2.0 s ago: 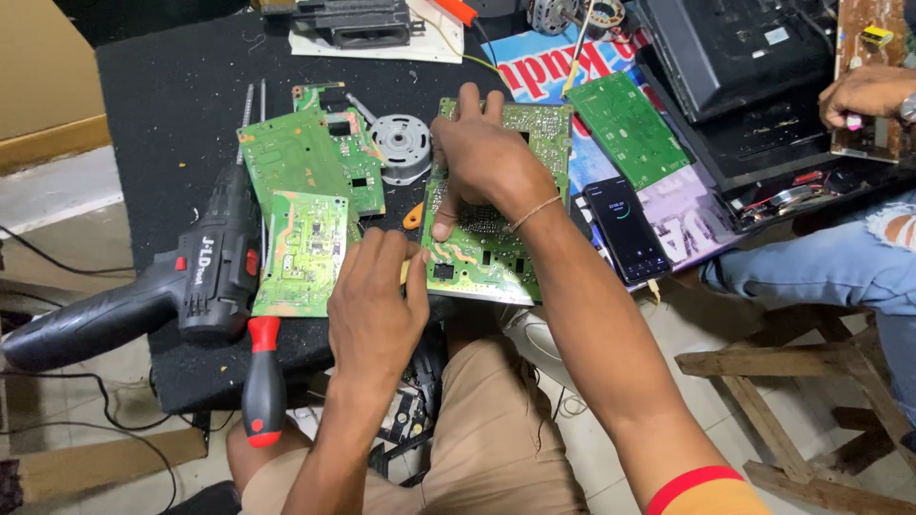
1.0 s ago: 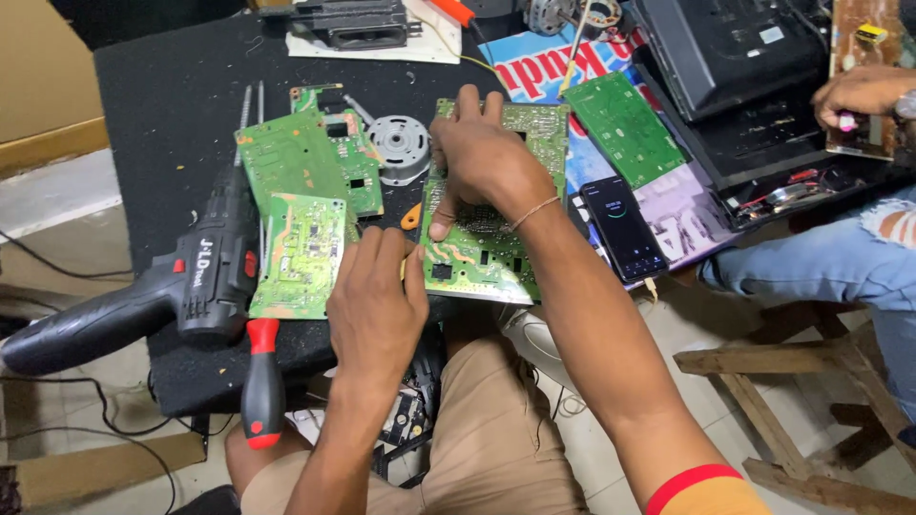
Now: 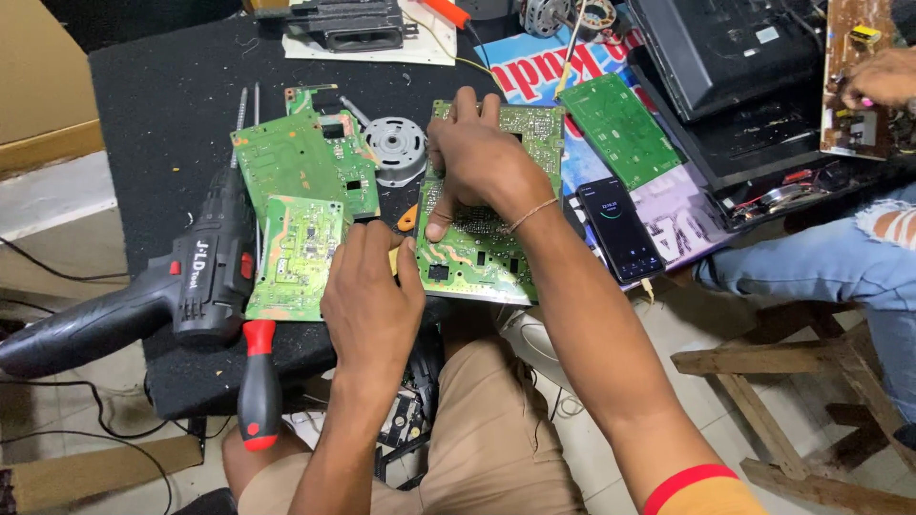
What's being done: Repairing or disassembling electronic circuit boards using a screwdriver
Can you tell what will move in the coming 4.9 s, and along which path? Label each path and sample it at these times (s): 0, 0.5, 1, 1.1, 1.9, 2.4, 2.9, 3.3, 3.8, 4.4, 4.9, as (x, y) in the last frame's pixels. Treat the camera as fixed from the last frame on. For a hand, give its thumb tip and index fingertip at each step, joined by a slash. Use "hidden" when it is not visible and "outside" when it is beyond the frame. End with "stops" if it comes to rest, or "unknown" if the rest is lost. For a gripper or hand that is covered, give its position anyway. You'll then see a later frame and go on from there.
large green circuit board with cutouts: (490, 202) (489, 202) (488, 203) (490, 206) (490, 199) (486, 201) (480, 202) (489, 201) (494, 209) (496, 204) (536, 176)
small yellow-handled tool: (394, 260) (393, 262) (388, 264) (390, 265) (400, 270) (396, 277) (367, 283) (381, 282) (378, 282) (345, 299) (349, 299)
left hand: (406, 244)/(397, 252) (405, 243)/(395, 253) (402, 245)/(393, 252) (402, 246)/(393, 251) (414, 252)/(410, 257) (417, 253)/(421, 257) (381, 252)/(388, 258) (400, 257)/(396, 264) (395, 255)/(395, 261) (363, 260)/(366, 270) (369, 260)/(373, 268)
right hand: (439, 240)/(445, 167) (442, 232)/(443, 172) (426, 242)/(442, 185) (426, 240)/(441, 187) (437, 246)/(434, 207) (436, 239)/(429, 208) (474, 238)/(464, 234) (550, 251)/(578, 233) (526, 284)/(544, 253) (530, 265)/(531, 258) (544, 254)/(553, 254)

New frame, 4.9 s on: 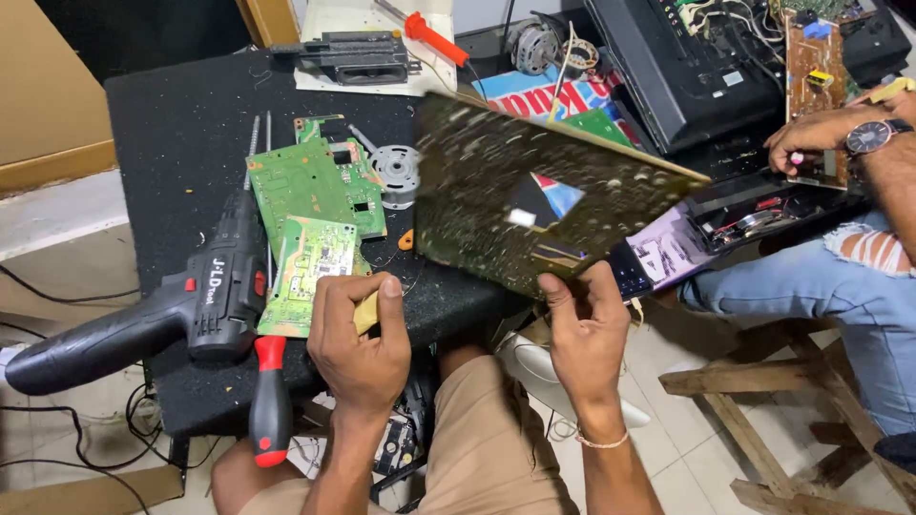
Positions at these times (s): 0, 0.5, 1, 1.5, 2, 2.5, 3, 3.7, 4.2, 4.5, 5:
large green circuit board with cutouts: (538, 200) (526, 218) (487, 240) (491, 237) (490, 237) (500, 233) (500, 229) stops
small yellow-handled tool: (366, 313) (373, 309) (382, 303) (386, 299) (389, 296) (382, 290) (385, 292) (376, 293) (382, 296) (383, 302) (382, 304)
left hand: (386, 277)/(389, 284) (394, 279)/(388, 289) (401, 275)/(396, 286) (407, 272)/(400, 282) (409, 270)/(402, 282) (401, 265)/(393, 274) (400, 264)/(399, 271) (397, 266)/(391, 271) (403, 272)/(395, 278) (399, 282)/(395, 286) (399, 283)/(392, 287)
right hand: (546, 271)/(554, 272) (531, 294)/(555, 310) (495, 307)/(507, 324) (528, 288)/(540, 313) (448, 251)/(457, 208) (466, 253)/(466, 207) (471, 252)/(464, 207) (424, 259)/(412, 247) (424, 283)/(411, 269) (418, 281)/(414, 273) (421, 274)/(411, 276)

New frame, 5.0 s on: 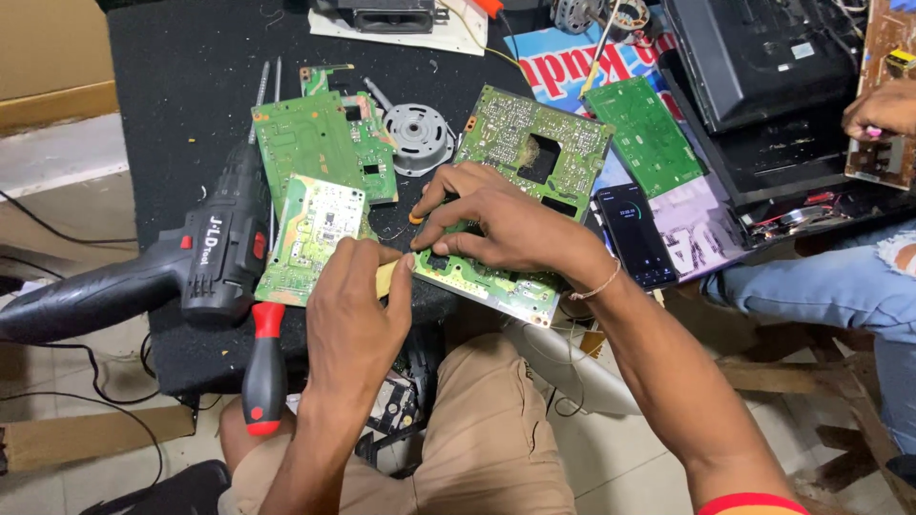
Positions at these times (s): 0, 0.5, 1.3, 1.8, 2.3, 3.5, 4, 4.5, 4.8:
right hand: (428, 250)/(418, 252) (428, 257)/(418, 249) (424, 254)/(416, 238) (423, 252)/(418, 240) (416, 256)/(417, 242) stops

